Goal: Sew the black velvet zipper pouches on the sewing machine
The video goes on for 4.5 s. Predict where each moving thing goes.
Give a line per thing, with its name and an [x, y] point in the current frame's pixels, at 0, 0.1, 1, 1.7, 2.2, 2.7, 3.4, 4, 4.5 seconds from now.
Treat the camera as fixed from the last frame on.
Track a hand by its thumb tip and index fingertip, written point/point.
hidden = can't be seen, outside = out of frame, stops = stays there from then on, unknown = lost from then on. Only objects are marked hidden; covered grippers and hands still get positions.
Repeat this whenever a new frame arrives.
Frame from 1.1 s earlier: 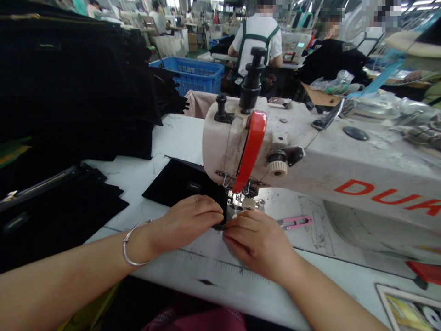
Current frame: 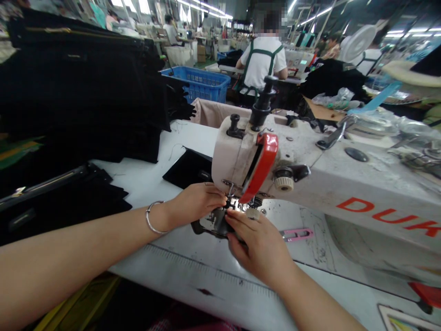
black velvet zipper pouch: [198, 177] [199, 176] [186, 198] [192, 242] [193, 246] [194, 244] [196, 231] [200, 202] [207, 185]
left hand: [225, 204]/[227, 207] [225, 202]/[227, 204] [206, 200]/[221, 202] [219, 232]/[225, 226] [195, 296]/[214, 289] [201, 298]/[215, 296] [200, 284]/[213, 289] [212, 238]/[222, 242] [220, 211]/[227, 215]
right hand: [233, 235]/[224, 219] [233, 235]/[224, 219] [232, 234]/[222, 221] [236, 248]/[221, 236] [220, 315]/[210, 307] [220, 317]/[209, 311] [221, 300]/[212, 286] [228, 258]/[220, 245] [234, 233]/[227, 217]

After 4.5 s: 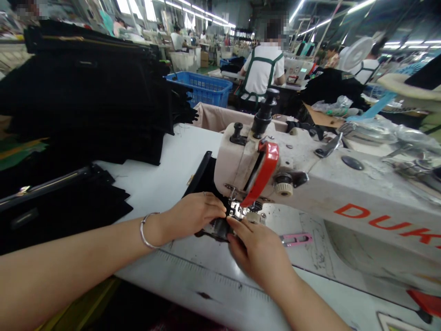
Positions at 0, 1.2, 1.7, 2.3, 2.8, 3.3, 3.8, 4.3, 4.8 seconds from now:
black velvet zipper pouch: [208, 188] [185, 226] [189, 230] [191, 217] [194, 211] [198, 195] [198, 197] [198, 188] [198, 188]
left hand: [221, 214]/[227, 218] [219, 234]/[222, 221] [218, 266]/[228, 253] [215, 248]/[224, 237] [217, 244]/[227, 235] [223, 223]/[229, 218] [221, 220]/[226, 219] [227, 209]/[228, 212] [226, 207]/[227, 211]
right hand: [234, 236]/[227, 221] [234, 232]/[228, 216] [239, 241]/[226, 235] [241, 240]/[227, 234] [239, 240]/[225, 229] [242, 233]/[230, 219] [238, 228]/[235, 226] [239, 225]/[229, 215] [238, 225]/[228, 215]

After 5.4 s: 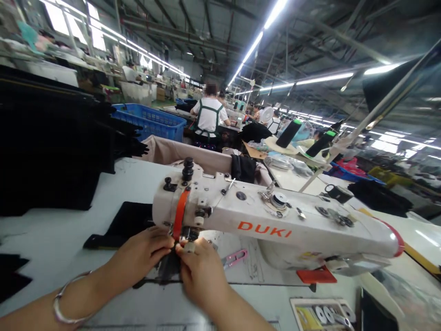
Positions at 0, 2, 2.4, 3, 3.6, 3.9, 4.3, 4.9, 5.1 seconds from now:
black velvet zipper pouch: [136, 230] outside stops
black velvet zipper pouch: [8, 276] outside outside outside outside outside outside [125, 262] [127, 255]
left hand: [172, 245]/[177, 246] outside outside outside outside outside [131, 297]/[129, 304] [168, 256]/[179, 245] [166, 256]/[179, 244]
right hand: [186, 262]/[177, 253] [193, 268]/[188, 258] [190, 267]/[184, 260] outside outside outside outside [176, 278]/[169, 274] [172, 279]/[165, 273]

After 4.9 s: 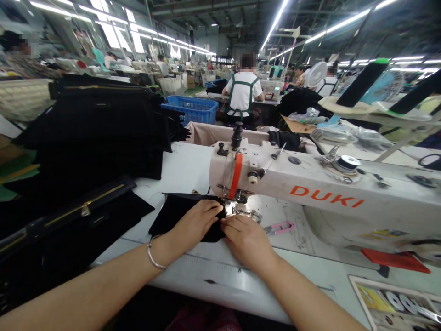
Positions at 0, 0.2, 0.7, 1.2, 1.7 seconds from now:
left hand: [218, 217]/[226, 210] [216, 217]/[225, 209] [218, 218]/[227, 212] [217, 241]/[226, 213] [213, 230]/[224, 223]
right hand: [226, 234]/[220, 230] [223, 234]/[217, 229] [225, 235]/[217, 230] [226, 239]/[217, 233] [235, 220]/[235, 217]

